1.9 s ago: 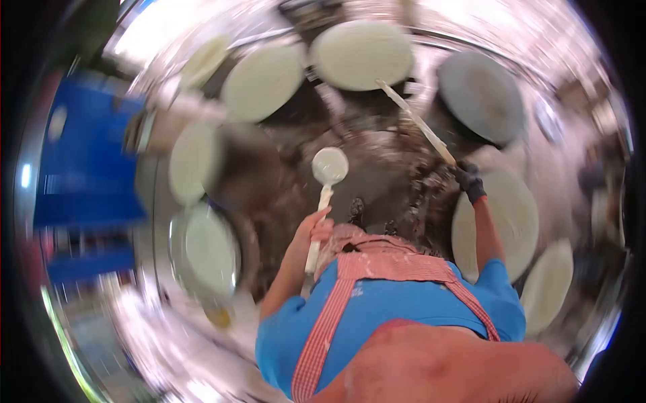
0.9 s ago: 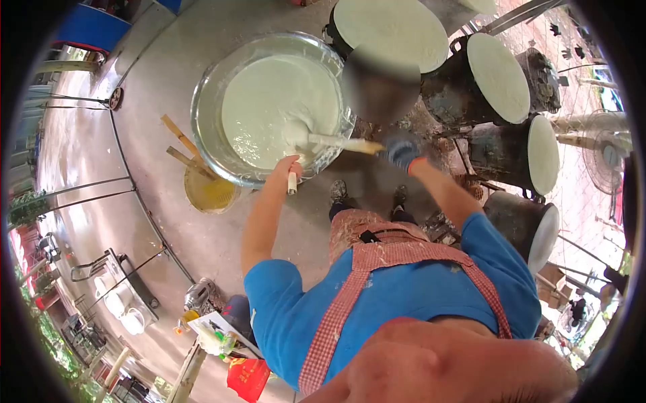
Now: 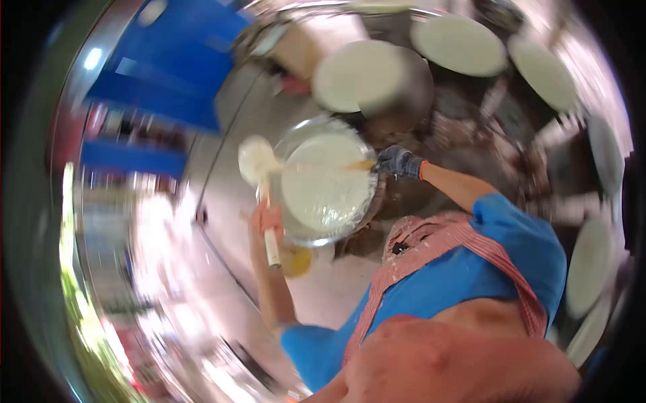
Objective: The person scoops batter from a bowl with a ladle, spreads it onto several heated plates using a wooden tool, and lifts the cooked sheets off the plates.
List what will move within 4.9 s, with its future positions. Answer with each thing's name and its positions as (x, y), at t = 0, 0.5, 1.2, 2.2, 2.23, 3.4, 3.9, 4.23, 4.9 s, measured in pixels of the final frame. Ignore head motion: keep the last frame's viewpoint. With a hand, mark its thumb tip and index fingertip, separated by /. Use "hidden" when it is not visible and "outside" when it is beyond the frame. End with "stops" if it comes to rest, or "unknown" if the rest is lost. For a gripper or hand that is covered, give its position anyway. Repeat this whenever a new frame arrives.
metal ladle with white handle: (263, 193) (455, 114) (616, 147) (588, 107) (587, 107) (576, 100) (570, 94) (567, 97) (553, 84)
long flat wooden spreader: (328, 166) (485, 136) (624, 176) (614, 146) (615, 143) (613, 159) (615, 151) (604, 158) (607, 213)
left hand: (261, 202)/(267, 211) (449, 112)/(452, 119) (614, 149)/(615, 144) (578, 109)/(583, 103) (577, 108)/(582, 103) (576, 110)/(572, 95) (572, 109)/(566, 94) (569, 111)/(562, 94) (551, 92)/(549, 81)
right hand: (374, 170)/(382, 165) (516, 183)/(515, 185) (613, 206)/(616, 203) (609, 167)/(611, 171) (608, 165)/(610, 167) (618, 193)/(615, 193) (620, 183)/(618, 181) (618, 191)/(615, 190) (595, 240)/(595, 236)

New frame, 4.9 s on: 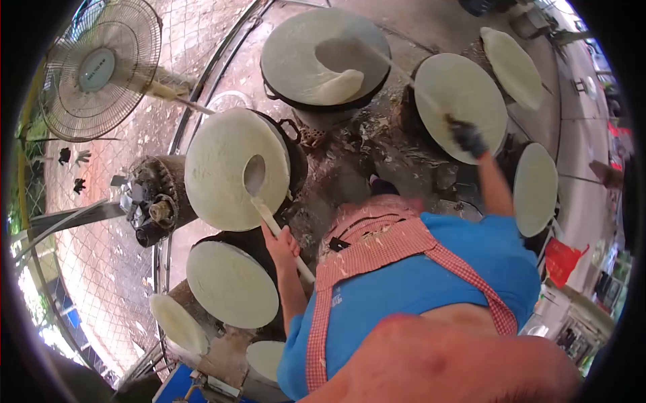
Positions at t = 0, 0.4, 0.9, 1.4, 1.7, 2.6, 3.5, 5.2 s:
metal ladle with white handle: (268, 214) (270, 232) (259, 233) (277, 188) (271, 192) (265, 204) (304, 128) (338, 288)
long flat wooden spreader: (414, 84) (366, 106) (374, 67) (351, 94) (360, 14) (379, 44) (346, 88) (265, 241)
left hand: (287, 229)/(264, 217) (290, 251)/(265, 234) (284, 253)/(262, 238) (295, 214)/(277, 200) (296, 216)/(278, 203) (271, 215)/(274, 227) (314, 125)/(315, 142) (342, 293)/(343, 288)
right hand: (452, 126)/(445, 121) (388, 147)/(387, 141) (387, 111)/(385, 106) (386, 120)/(386, 116) (380, 43)/(383, 48) (394, 64)/(391, 60) (398, 133)/(395, 123) (272, 182)/(265, 182)

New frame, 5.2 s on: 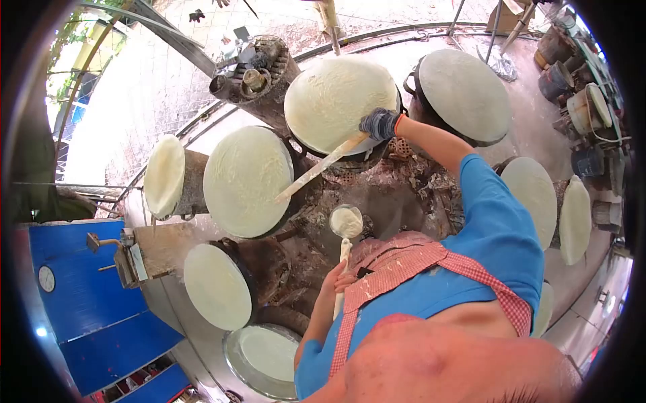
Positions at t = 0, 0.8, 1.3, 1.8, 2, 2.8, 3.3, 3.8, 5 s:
metal ladle with white handle: (344, 252) (404, 211) (478, 217) (473, 228) (435, 258) (298, 365) outside outside (339, 98)
long flat wooden spreader: (321, 166) (537, 245) (579, 267) (591, 218) (550, 129) (279, 365) (248, 379) outside (386, 102)
thin round pale cooked sheet: (340, 104) (522, 76) (568, 216) (574, 220) stops
left hand: (342, 260)/(348, 255) (393, 223)/(401, 225) (464, 226)/(471, 228) (459, 241)/(468, 240) (429, 269)/(440, 269) (302, 365)/(302, 364) outside outside (346, 102)/(338, 94)
right hand: (371, 131)/(366, 126) (567, 105)/(568, 105) (567, 256)/(565, 256) (581, 229)/(578, 232) (549, 179)/(549, 178) (273, 352)/(270, 346) (267, 370)/(259, 362) (229, 386)/(225, 378) (425, 135)/(423, 121)

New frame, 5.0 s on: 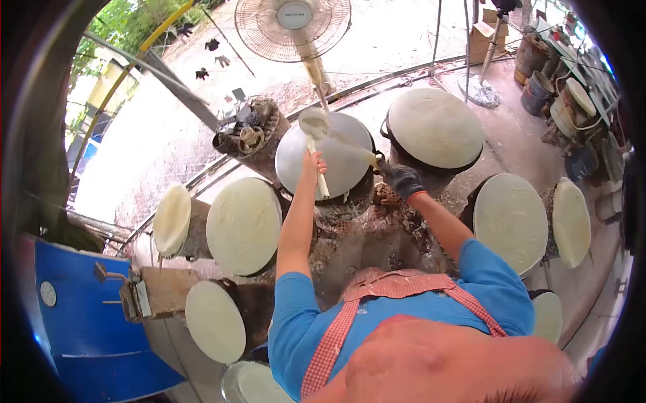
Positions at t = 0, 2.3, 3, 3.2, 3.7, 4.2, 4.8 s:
metal ladle with white handle: (314, 149) (300, 253) (302, 282) (304, 289) (294, 300) (267, 315) (287, 293)
long flat wooden spreader: (350, 147) (322, 142) (327, 170) (314, 152) (390, 165) (354, 178) (343, 192)
left hand: (320, 151)/(314, 145) (316, 271)/(300, 261) (321, 289)/(303, 287) (322, 296)/(304, 294) (306, 312)/(293, 303) (280, 341)/(278, 326) (293, 316)/(295, 312)
right hand: (388, 170)/(385, 159) (360, 142)/(358, 143) (371, 146)/(365, 147) (360, 139)/(358, 140) (432, 205)/(429, 201) (365, 219)/(366, 215) (369, 207)/(372, 206)

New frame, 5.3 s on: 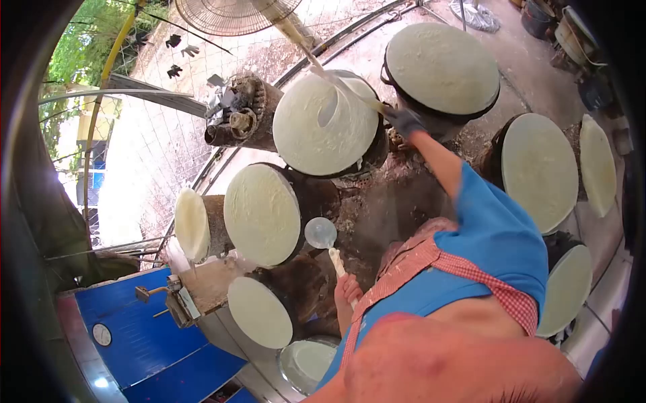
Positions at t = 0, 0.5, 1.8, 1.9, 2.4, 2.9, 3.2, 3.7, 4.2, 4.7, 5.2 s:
metal ladle with white handle: (334, 258) (322, 269) (314, 207) (321, 218) (392, 252) (483, 317) (494, 312) (478, 311) (462, 283) (462, 275) (493, 276)
long flat wooden spreader: (348, 89) (372, 105) (348, 154) (344, 158) (450, 214) (524, 367) (502, 339) (524, 299) (517, 301) (589, 263) hidden
thin round pale cooked sheet: (565, 290) (565, 290) (565, 290) (565, 290) (565, 290) (565, 290) (565, 290) (563, 295) (565, 298) (584, 295) (619, 183)
left hand: (346, 274)/(345, 286) (333, 283)/(332, 293) (327, 211)/(326, 210) (330, 218)/(331, 217) (384, 271)/(381, 278) (472, 317)/(478, 323) (489, 310)/(494, 318) (468, 312)/(472, 321) (454, 285)/(462, 290) (455, 277)/(453, 285) (487, 284)/(482, 294)
right hand: (381, 114)/(383, 108) (383, 124)/(383, 126) (408, 186)/(406, 176) (412, 191)/(409, 181) (463, 276)/(472, 265) (496, 378)/(495, 379) (475, 374)/(482, 374) (534, 329)/(540, 323) (531, 328)/(541, 320) (593, 314)/(594, 313) unknown

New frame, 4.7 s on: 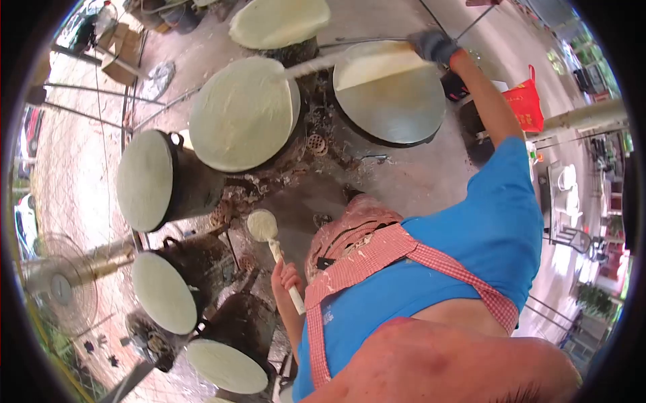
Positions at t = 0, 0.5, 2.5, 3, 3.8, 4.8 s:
metal ladle with white handle: (278, 254) (277, 228) (254, 253) (232, 214) (362, 349) (442, 402)
long flat wooden spreader: (338, 59) hidden hidden (340, 1) (236, 332) (405, 389)
thin round pale cooked sheet: (382, 64) outside (280, 16) hidden hidden hidden
thin round pale cooked sheet: (243, 114) (243, 114) (227, 10) (283, 27) hidden hidden
left hand: (278, 260)/(281, 268) (283, 236)/(289, 246) (264, 258)/(273, 272) (237, 228)/(240, 231) (371, 343)/(363, 344) (441, 400)/(447, 395)
right hand: (413, 47)/(414, 43) outside outside (328, 22)/(329, 28) (245, 284)/(241, 282) (394, 374)/(384, 375)

